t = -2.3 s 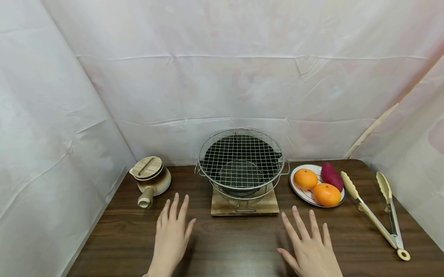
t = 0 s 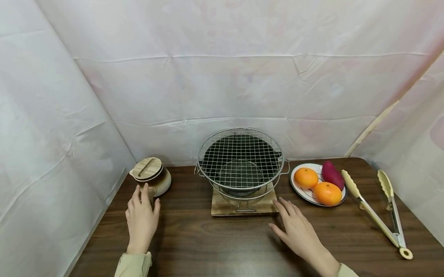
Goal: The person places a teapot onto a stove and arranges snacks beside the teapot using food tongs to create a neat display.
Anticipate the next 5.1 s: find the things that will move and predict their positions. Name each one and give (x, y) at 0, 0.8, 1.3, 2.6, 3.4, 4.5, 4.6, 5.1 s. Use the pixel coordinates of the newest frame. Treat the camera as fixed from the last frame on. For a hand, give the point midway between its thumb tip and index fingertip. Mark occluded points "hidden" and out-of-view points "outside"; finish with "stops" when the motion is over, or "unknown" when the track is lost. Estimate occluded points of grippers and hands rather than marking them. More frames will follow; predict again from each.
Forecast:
ceramic teapot with wooden lid: (152, 178) (152, 178) (152, 178) (152, 178) (151, 178) (155, 178) (156, 176) (164, 158)
left hand: (149, 193) (146, 194) (145, 197) (144, 196) (144, 197) (144, 195) (145, 193) (149, 178)
right hand: (271, 214) (271, 212) (271, 209) (266, 206) stops

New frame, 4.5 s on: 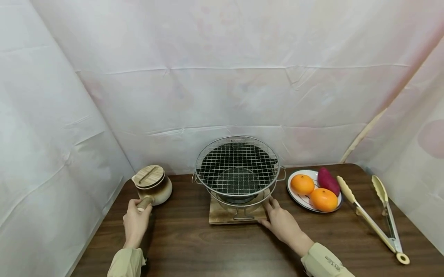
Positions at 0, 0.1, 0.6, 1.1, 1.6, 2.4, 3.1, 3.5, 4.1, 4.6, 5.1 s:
ceramic teapot with wooden lid: (153, 185) (154, 184) (162, 165) (175, 147) (200, 140) (215, 139) (217, 138) stops
left hand: (142, 203) (143, 201) (146, 185) (155, 170) (181, 160) (198, 154) (201, 152) (201, 152) (204, 150) stops

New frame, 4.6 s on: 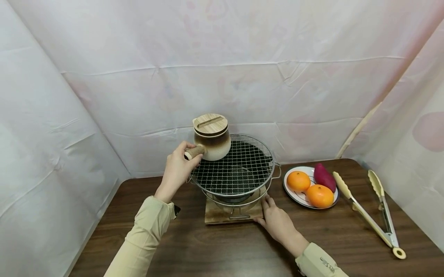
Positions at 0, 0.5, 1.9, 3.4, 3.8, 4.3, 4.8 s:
left hand: (197, 151) (198, 150) (196, 149) (181, 186) (186, 196) (197, 205) (204, 210)

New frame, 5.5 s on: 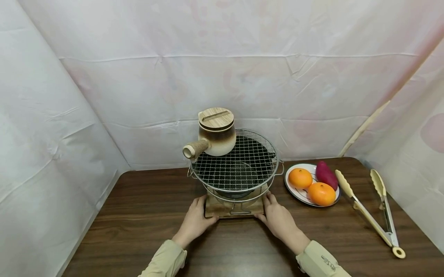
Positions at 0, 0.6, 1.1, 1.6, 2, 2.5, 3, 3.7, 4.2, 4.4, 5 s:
cream-tipped food tongs: (374, 210) (374, 210) (374, 210) (374, 210) (374, 210) (374, 210) (374, 210) (374, 210) (374, 210) (359, 199) (360, 200)
right hand: (259, 206) (259, 206) (259, 206) (260, 206) (267, 206) (300, 199) (330, 198) (363, 203) (373, 201) stops

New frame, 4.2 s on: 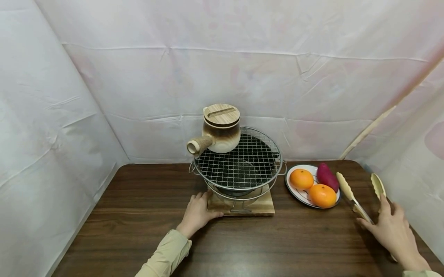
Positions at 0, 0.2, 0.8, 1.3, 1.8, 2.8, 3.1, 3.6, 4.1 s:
cream-tipped food tongs: (368, 203) (368, 203) (369, 204) (369, 204) (371, 201) (370, 201) (365, 203) (358, 207) (351, 212)
right hand: (374, 205) (374, 205) (375, 204) (378, 209) (379, 207) (376, 206) (374, 208) (372, 212) (365, 217)

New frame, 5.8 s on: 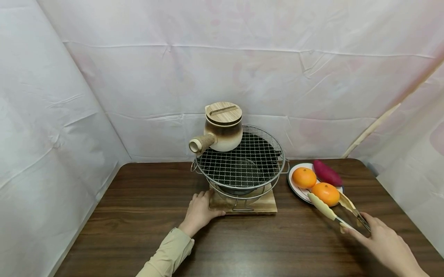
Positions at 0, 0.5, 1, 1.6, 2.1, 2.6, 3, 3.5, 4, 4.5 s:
cream-tipped food tongs: (349, 218) (349, 217) (350, 215) (355, 211) (355, 199) (349, 189) (345, 183) (337, 173) (325, 163) (312, 157)
orange tangerine: (325, 194) (326, 194) (327, 192) (331, 186) (329, 173) (321, 162) (317, 156) (309, 148) (297, 142) (284, 137)
right hand: (357, 221) (357, 220) (358, 220) (362, 216) (361, 203) (353, 191) (350, 184) (343, 174) (331, 167) (316, 160)

